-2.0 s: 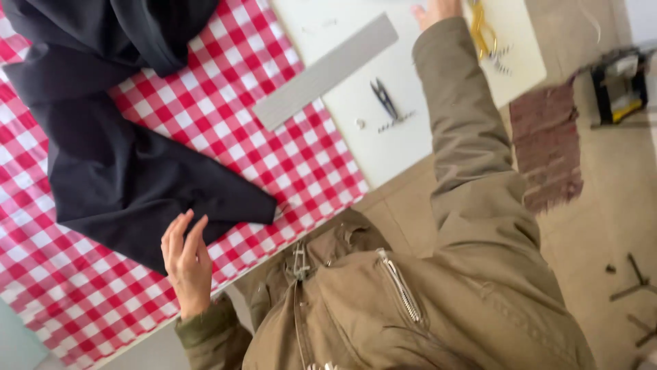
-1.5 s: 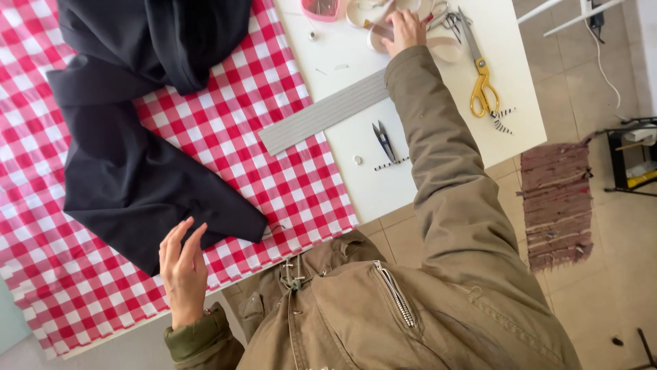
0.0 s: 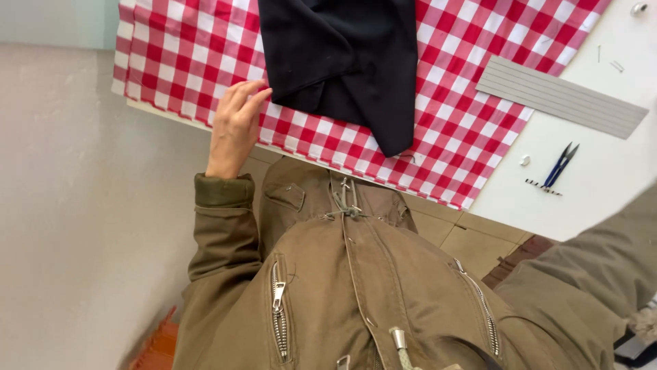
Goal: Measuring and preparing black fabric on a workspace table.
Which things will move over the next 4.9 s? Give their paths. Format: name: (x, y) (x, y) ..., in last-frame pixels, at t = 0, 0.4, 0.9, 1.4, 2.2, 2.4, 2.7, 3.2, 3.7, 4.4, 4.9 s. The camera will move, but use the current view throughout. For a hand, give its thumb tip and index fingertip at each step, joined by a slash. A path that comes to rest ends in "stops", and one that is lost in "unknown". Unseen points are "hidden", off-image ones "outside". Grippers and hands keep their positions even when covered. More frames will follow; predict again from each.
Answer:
white measuring tape: hidden (408, 107) (368, 94) stops
left hand: (257, 104)/(265, 89) (246, 101)/(262, 91) (253, 102)/(266, 85) (260, 105)/(270, 87) (256, 105)/(270, 93) (256, 105)/(271, 93) (255, 103)/(272, 94) (255, 104)/(273, 97) (255, 104)/(274, 99) (255, 105)/(273, 99) (258, 104)/(274, 92)

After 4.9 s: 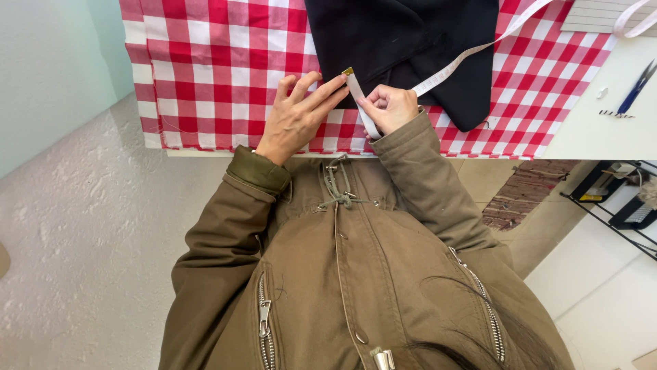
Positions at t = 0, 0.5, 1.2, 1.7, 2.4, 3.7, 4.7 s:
black fabric garment: (404, 49) (404, 49) (404, 49) (404, 49) (404, 49) (404, 49) (419, 14)
white measuring tape: (459, 61) (464, 64) (455, 66) (470, 69) (654, 47) hidden outside
left hand: (325, 101)/(345, 84) (325, 101)/(346, 84) (322, 100)/(347, 84) (322, 101)/(348, 86) (379, 82)/(407, 70) (450, 78)/(476, 55) (325, 68)/(336, 63)
right hand: (358, 97)/(363, 106) (360, 96)/(364, 106) (359, 94)/(364, 104) (360, 97)/(365, 106) outside unknown

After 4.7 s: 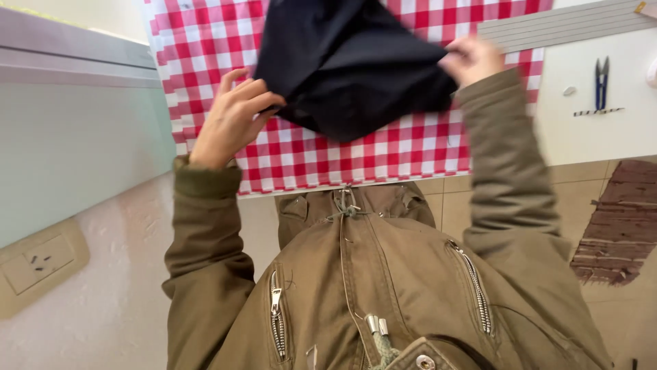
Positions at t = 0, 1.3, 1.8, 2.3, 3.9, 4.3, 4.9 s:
black fabric garment: (349, 67) (345, 69) (312, 87) (313, 91) (407, 83) (474, 93) outside
left hand: (280, 111)/(285, 106) (271, 64)/(275, 54) (232, 71)/(243, 45) (229, 81)/(241, 63) (338, 146)/(356, 136) outside outside
right hand: (441, 66)/(445, 52) (413, 124)/(427, 104) (427, 125)/(430, 117) (431, 100)/(433, 96) (584, 74)/(584, 56) outside/(645, 348) (643, 255)/(619, 244)

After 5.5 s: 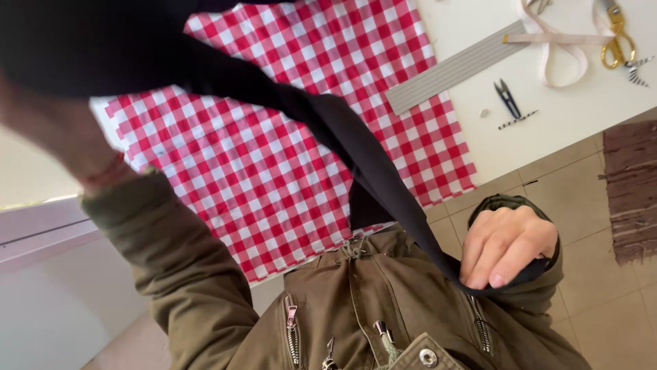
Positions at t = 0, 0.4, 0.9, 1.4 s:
black fabric garment: (246, 82) (224, 161) (250, 147) (265, 146)
left hand: (16, 64)/(14, 30) (98, 158)/(90, 139) (298, 128)/(290, 119) (344, 134)/(352, 126)
right hand: (510, 271)/(496, 270) (436, 146)/(428, 150) (398, 142)/(404, 130) (380, 180)/(382, 155)

